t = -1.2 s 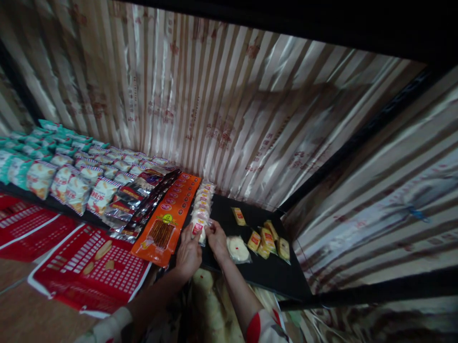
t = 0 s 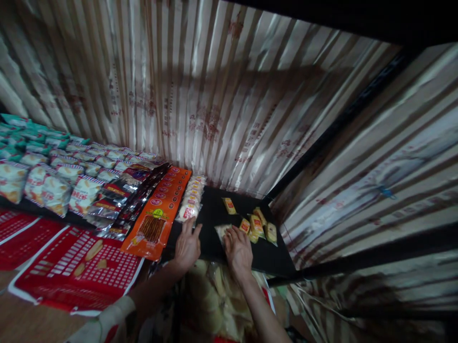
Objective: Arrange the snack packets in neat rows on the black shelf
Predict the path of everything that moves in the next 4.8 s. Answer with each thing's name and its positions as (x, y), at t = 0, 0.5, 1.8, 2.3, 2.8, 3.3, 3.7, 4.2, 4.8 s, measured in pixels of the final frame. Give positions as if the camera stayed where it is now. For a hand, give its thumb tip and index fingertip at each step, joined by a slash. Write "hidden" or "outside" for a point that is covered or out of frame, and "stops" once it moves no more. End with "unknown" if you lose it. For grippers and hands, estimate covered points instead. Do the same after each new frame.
round white rice cracker packet: (224, 233) (215, 247) (189, 237) (189, 225) (187, 220) (188, 216) stops
round white rice cracker packet: hidden hidden hidden hidden hidden hidden hidden (242, 287) (238, 309)
left hand: (194, 238)/(202, 224) (206, 260)/(215, 245) (181, 239)/(177, 234) (184, 247)/(189, 233) (186, 240)/(190, 223) (187, 233)/(191, 218) (187, 238)/(194, 229) (191, 274)/(200, 271) (191, 311)/(204, 309)
right hand: (226, 236)/(224, 230) (221, 265)/(218, 250) (194, 239)/(197, 233) (193, 222)/(197, 215) (192, 219)/(196, 213) (192, 215)/(196, 208) (212, 242)/(211, 234) (245, 287)/(242, 287) (266, 305)/(259, 305)

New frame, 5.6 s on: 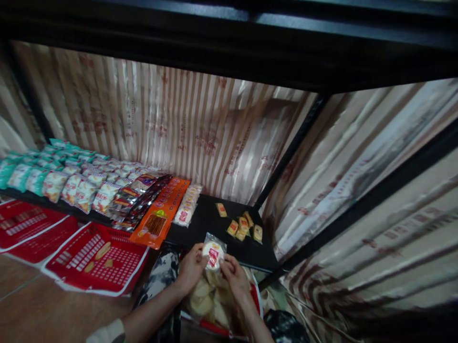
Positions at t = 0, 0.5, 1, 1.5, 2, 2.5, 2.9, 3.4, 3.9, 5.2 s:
round white rice cracker packet: (213, 254) (218, 209) (209, 194) stops
round white rice cracker packet: hidden hidden hidden hidden hidden hidden hidden (217, 269) (212, 259) (207, 201)
left hand: (207, 257)/(207, 248) (211, 217)/(213, 210) (209, 198)/(209, 197) (208, 199)/(208, 198) (211, 208)/(214, 207) (202, 263)/(208, 260) (201, 284)/(208, 278) (200, 277)/(205, 270) (207, 263)/(202, 257) (209, 208)/(209, 205)
right hand: (221, 259)/(221, 255) (222, 212)/(222, 213) (214, 196)/(214, 196) (212, 196)/(213, 198) (219, 207)/(219, 203) (217, 242)/(212, 238) (216, 288)/(214, 276) (225, 274)/(221, 276) (226, 257)/(225, 260) (212, 202)/(212, 201)

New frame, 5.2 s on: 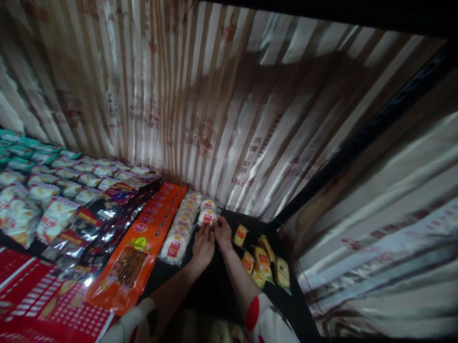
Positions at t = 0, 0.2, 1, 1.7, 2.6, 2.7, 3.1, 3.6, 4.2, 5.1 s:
round white rice cracker packet: hidden hidden hidden (213, 342) outside outside (215, 321) (210, 251) (205, 222) (203, 222)
left hand: (210, 234)/(210, 225) (209, 229)/(211, 223) (210, 242)/(214, 236) outside/(206, 331) outside/(208, 335) outside/(209, 339) (202, 328)/(203, 316) (205, 278)/(207, 260) (208, 237)/(208, 228) (215, 295)/(222, 292)
right hand: (215, 220)/(214, 218) (214, 216)/(213, 214) (216, 226)/(217, 220) outside/(213, 335) outside outside (222, 336)/(221, 316) (216, 255)/(218, 246) (211, 226)/(213, 219) (227, 289)/(224, 276)

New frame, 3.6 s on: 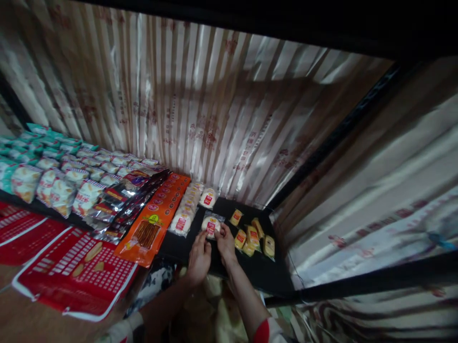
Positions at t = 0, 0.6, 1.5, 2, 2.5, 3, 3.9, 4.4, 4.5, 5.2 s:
round white rice cracker packet: (211, 226) (207, 205) stops
left hand: (207, 243)/(209, 232) (210, 216)/(210, 210) (214, 254)/(220, 253) (209, 328)/(221, 324) (188, 322)/(196, 305) (189, 332)/(185, 290) (190, 342)/(200, 331) outside outside outside
right hand: (216, 229)/(218, 224) (212, 209)/(214, 204) (224, 252)/(222, 244) (253, 305)/(253, 293) (251, 301)/(251, 293) (247, 300)/(250, 288) (247, 301)/(250, 288) (245, 309)/(248, 296) (244, 313)/(247, 300) (252, 317)/(244, 309)

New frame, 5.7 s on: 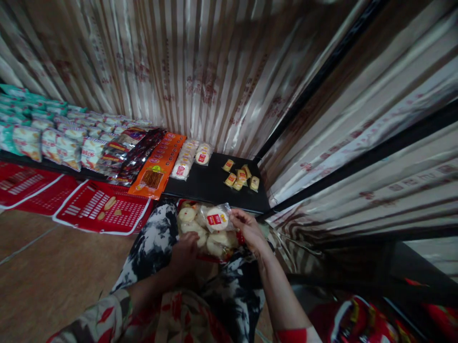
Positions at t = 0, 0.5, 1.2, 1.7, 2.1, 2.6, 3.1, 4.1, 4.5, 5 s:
round white rice cracker packet: (216, 218) (206, 217) (205, 186) (205, 165) (203, 162) stops
round white rice cracker packet: hidden hidden hidden hidden hidden hidden hidden (195, 219) (197, 211) (202, 200)
left hand: (195, 243)/(202, 240) (201, 219)/(197, 217) (203, 189)/(198, 191) (205, 179)/(205, 173) (205, 172)/(205, 167) (203, 177)/(207, 174) (191, 229)/(194, 217) (188, 219)/(192, 222) (190, 202)/(192, 201) (197, 205)/(198, 202)
right hand: (230, 215)/(228, 214) (218, 212)/(217, 211) (209, 189)/(213, 187) (210, 168)/(211, 164) (209, 165)/(210, 160) (213, 169)/(214, 166) (208, 227)/(204, 222) (201, 227)/(199, 214) (204, 213)/(204, 214) (206, 205)/(206, 204)

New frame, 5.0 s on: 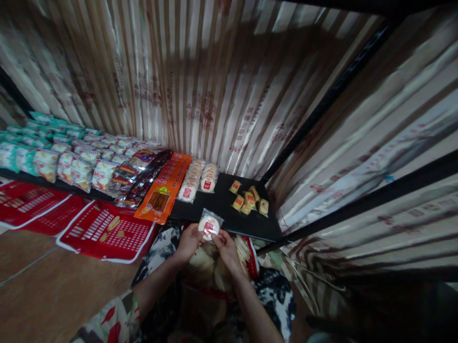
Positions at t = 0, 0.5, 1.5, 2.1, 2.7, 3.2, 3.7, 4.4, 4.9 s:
round white rice cracker packet: (209, 227) (212, 198) (207, 188) stops
round white rice cracker packet: hidden hidden hidden hidden (209, 238) (215, 242) (215, 239) (211, 210) (206, 195)
left hand: (203, 231)/(204, 228) (206, 213)/(207, 202) (206, 207)/(212, 201) (206, 246)/(210, 235) (202, 245)/(207, 237) (212, 248)/(217, 237) unknown
right hand: (213, 233)/(213, 231) (216, 202)/(216, 202) (217, 196)/(218, 194) (214, 246)/(209, 236) (214, 244)/(211, 232) (217, 244)/(214, 235) (224, 238)/(222, 231) (216, 210)/(218, 207) (212, 195)/(213, 193)

